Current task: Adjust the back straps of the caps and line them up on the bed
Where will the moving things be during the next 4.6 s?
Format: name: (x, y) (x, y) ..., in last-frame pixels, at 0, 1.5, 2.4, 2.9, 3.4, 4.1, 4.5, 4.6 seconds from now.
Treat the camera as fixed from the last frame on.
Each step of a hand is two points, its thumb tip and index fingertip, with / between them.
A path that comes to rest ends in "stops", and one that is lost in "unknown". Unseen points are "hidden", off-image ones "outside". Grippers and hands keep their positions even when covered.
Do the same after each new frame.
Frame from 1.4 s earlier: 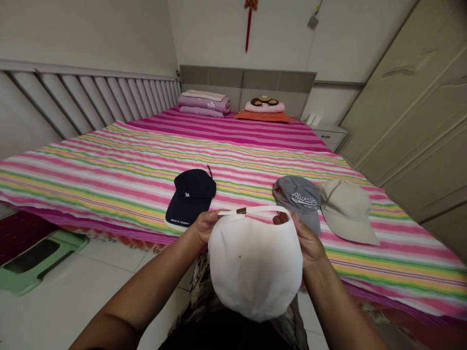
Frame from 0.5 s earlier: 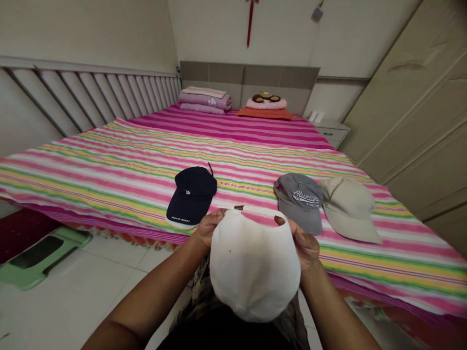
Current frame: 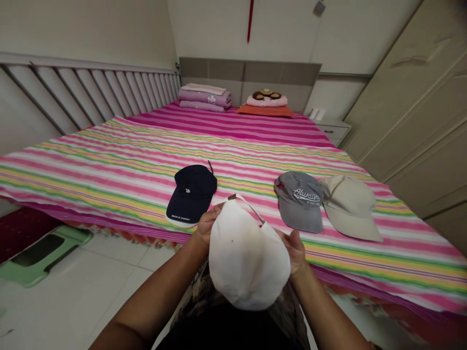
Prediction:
white CK logo cap: (248, 255) (235, 239) (263, 181) (260, 187) (259, 189) (258, 189) (250, 188) (250, 188)
left hand: (225, 212)/(228, 206) (219, 219)/(226, 218) (240, 199)/(240, 189) (241, 200)/(240, 192) (238, 202)/(238, 196) (247, 220)/(240, 204) (214, 227)/(214, 223) (192, 225)/(193, 227)
right hand: (290, 230)/(258, 230) (268, 252)/(256, 246) (273, 212)/(276, 206) (269, 213)/(270, 207) unknown

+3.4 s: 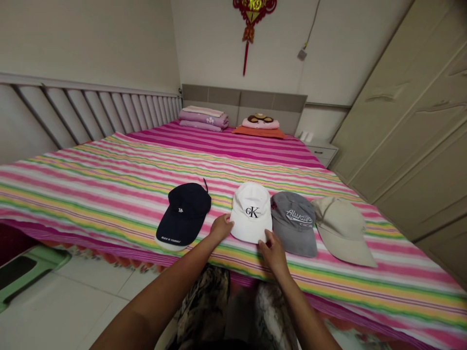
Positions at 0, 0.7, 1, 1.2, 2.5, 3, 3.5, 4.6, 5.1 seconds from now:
navy blue cap: (185, 213) (185, 213) (185, 213) (185, 213) (167, 205) (167, 205) (170, 191) (231, 269) (229, 291)
left hand: (233, 222)/(232, 216) (241, 242)/(234, 224) (206, 250)/(206, 245) (183, 247)/(184, 249) (149, 226)/(147, 231) (139, 228)/(139, 230) (158, 207)/(153, 203) unknown

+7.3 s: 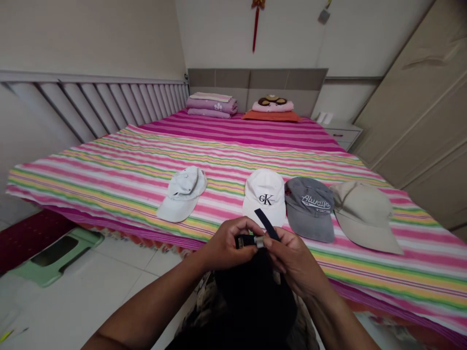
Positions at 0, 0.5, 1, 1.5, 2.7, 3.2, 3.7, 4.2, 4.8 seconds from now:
navy blue cap: (255, 290) (253, 288) (249, 286) stops
left hand: (260, 249)/(261, 236) (248, 226)/(251, 222) (246, 224)/(249, 220) (249, 231)/(251, 223) (252, 242)/(252, 232) (250, 242)/(251, 231) (249, 245)/(252, 233) (246, 248)/(245, 231) (235, 230)/(251, 227)
right hand: (262, 236)/(266, 243) (274, 230)/(271, 238) (264, 237)/(272, 249) (260, 235)/(266, 250) (259, 234)/(259, 243) (258, 239)/(263, 249) (259, 235)/(257, 247) (256, 241)/(262, 251) (255, 238)/(262, 250)

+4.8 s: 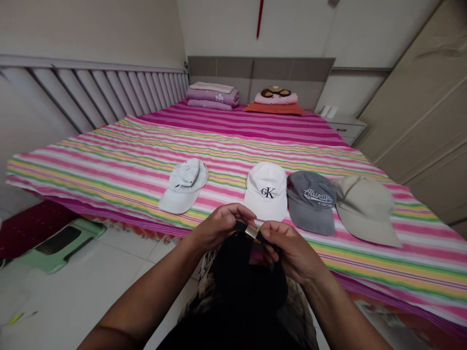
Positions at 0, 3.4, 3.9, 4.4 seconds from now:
navy blue cap: (250, 276) hidden hidden (227, 230)

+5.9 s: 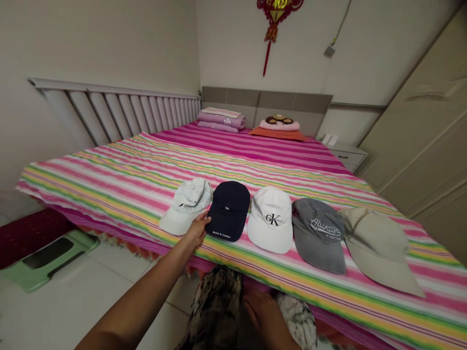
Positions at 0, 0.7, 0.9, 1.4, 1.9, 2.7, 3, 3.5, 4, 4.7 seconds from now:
pale blue-white denim cap: (187, 205) (187, 205) (185, 202) (220, 242) (274, 301) (289, 316) (286, 332) outside outside outside
left hand: (212, 218)/(211, 210) (169, 228)/(170, 227) (172, 223)/(171, 213) (219, 285)/(223, 268) (224, 269)/(238, 256) unknown
right hand: (248, 300)/(243, 303) (246, 304)/(242, 308) (248, 305)/(243, 309) (269, 281)/(247, 248) (322, 288)/(298, 260) (344, 324)/(323, 293) (351, 322)/(323, 312) outside/(351, 338) (347, 296)/(331, 293) (321, 277)/(326, 299)

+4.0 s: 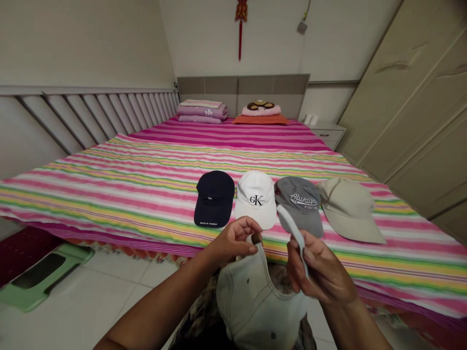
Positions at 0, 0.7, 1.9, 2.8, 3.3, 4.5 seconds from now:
left hand: (259, 250)/(260, 232) (251, 239)/(262, 231) (262, 249)/(261, 242) (259, 256)/(267, 246) (255, 249)/(260, 241) (259, 255)/(261, 245)
right hand: (303, 247)/(294, 249) (286, 238)/(292, 255) (269, 243)/(278, 254) (263, 245)/(270, 255) stops

